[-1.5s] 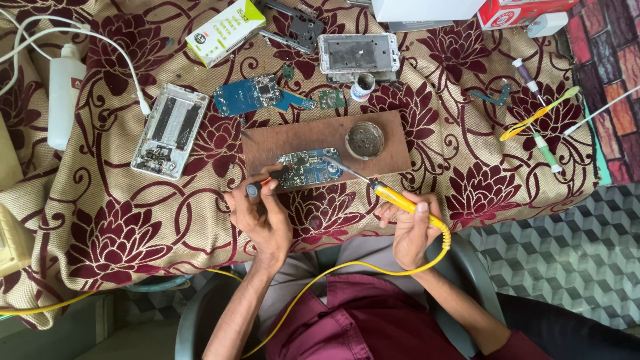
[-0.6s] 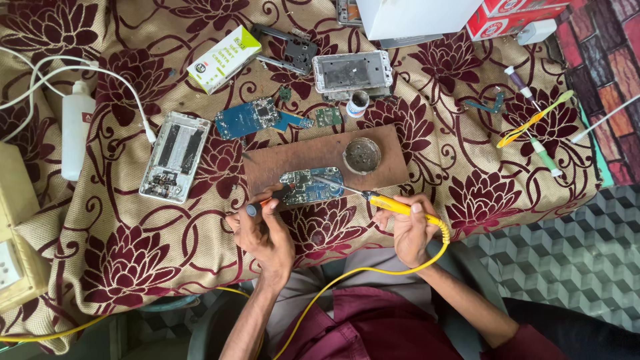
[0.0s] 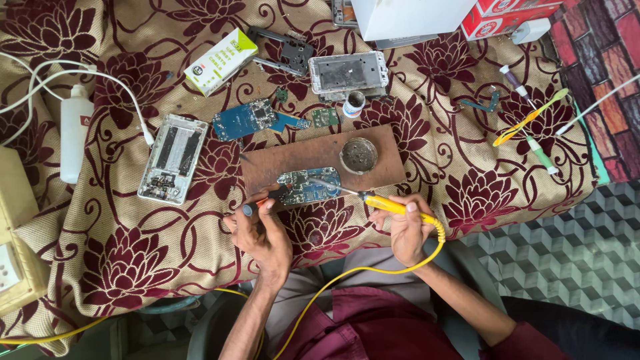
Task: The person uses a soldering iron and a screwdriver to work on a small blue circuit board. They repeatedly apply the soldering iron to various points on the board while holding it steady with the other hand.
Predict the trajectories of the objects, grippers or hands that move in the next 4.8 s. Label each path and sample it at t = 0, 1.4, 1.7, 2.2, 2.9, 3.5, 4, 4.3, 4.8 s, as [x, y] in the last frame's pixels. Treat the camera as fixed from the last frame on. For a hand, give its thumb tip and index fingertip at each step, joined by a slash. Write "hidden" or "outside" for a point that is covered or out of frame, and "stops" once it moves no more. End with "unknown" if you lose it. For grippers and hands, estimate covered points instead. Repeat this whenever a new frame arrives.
yellow soldering iron: [382, 203] [383, 203] [385, 201] [389, 194] [412, 188] [420, 185] [425, 182] [416, 173] [418, 178]
black and orange screwdriver: [261, 203] [262, 202] [261, 201] [267, 204] [250, 212] [252, 202] [259, 202] stops
left hand: [264, 200]/[268, 196] [265, 200]/[270, 197] [265, 199]/[270, 197] [267, 204]/[271, 205] [249, 212]/[246, 210] [256, 203]/[258, 199] [263, 201]/[266, 200] [265, 201]/[269, 204] [261, 198]/[264, 195]
right hand: [413, 206]/[395, 202] [413, 203]/[395, 200] [417, 201]/[398, 199] [423, 198]/[401, 193] [449, 200]/[426, 187] [453, 200]/[436, 186] [460, 180]/[438, 177] [446, 173]/[427, 173] [446, 174]/[429, 175]

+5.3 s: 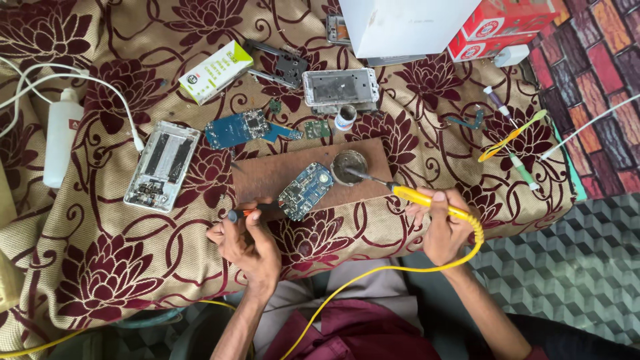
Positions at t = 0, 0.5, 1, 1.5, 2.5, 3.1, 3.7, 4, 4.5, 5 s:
yellow soldering iron: [409, 195] [417, 189] [394, 206] [371, 206] [367, 212] [368, 205] [363, 201] [357, 206] [355, 192] [360, 189]
right hand: [437, 193]/[421, 191] [453, 186]/[432, 186] [442, 206]/[412, 201] [404, 203]/[383, 200] [398, 206]/[379, 209] [401, 201]/[380, 201] [392, 191]/[375, 198] [382, 197]/[377, 213] [381, 183]/[376, 200] [386, 177]/[380, 199]

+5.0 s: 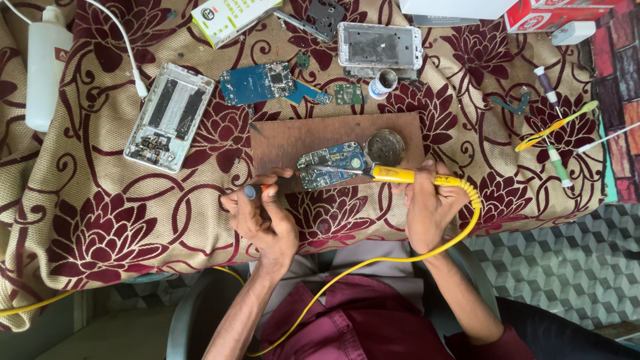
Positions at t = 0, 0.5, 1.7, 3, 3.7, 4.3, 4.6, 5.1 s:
yellow soldering iron: [392, 174] [392, 178] [409, 181] [412, 204] [412, 201] [415, 201] [416, 195] [407, 202]
left hand: [268, 184]/[275, 187] [272, 185]/[278, 186] [272, 186]/[277, 186] [264, 182]/[265, 182] [256, 192]/[259, 184] [251, 192]/[251, 185] [255, 194]/[254, 182] [259, 187]/[262, 182]
right hand: [425, 165]/[414, 189] [423, 171]/[413, 194] [439, 176]/[427, 188] [457, 208]/[440, 201] [450, 202]/[435, 200] [457, 199]/[438, 197] [457, 197]/[438, 192] [443, 206]/[428, 201]

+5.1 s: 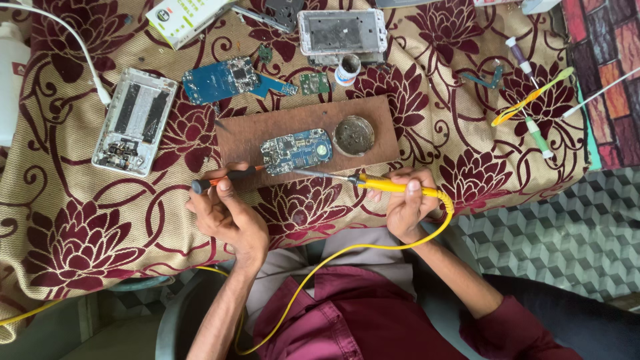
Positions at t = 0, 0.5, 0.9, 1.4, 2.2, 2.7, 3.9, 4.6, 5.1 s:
right hand: [413, 184]/[400, 181] [414, 183]/[401, 181] [413, 179]/[396, 177] [419, 169]/[400, 171] [418, 166]/[399, 169] stops

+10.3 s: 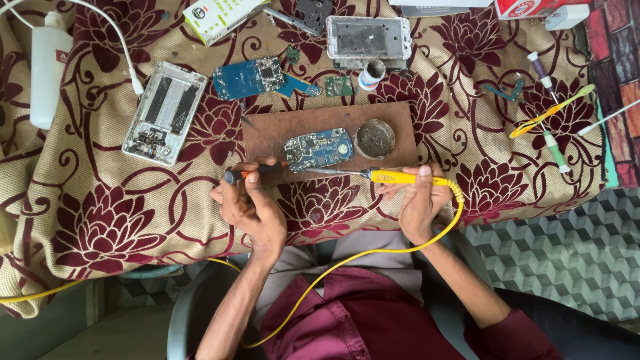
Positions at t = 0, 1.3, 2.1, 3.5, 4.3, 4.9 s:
yellow soldering iron: [389, 177] [384, 176] [382, 177] [381, 180] [390, 179] [443, 171]
right hand: [427, 172]/[406, 172] [420, 168]/[399, 170] [415, 171]/[401, 173] [415, 175]/[400, 174] [426, 174]/[410, 173] [489, 170]/[466, 172]

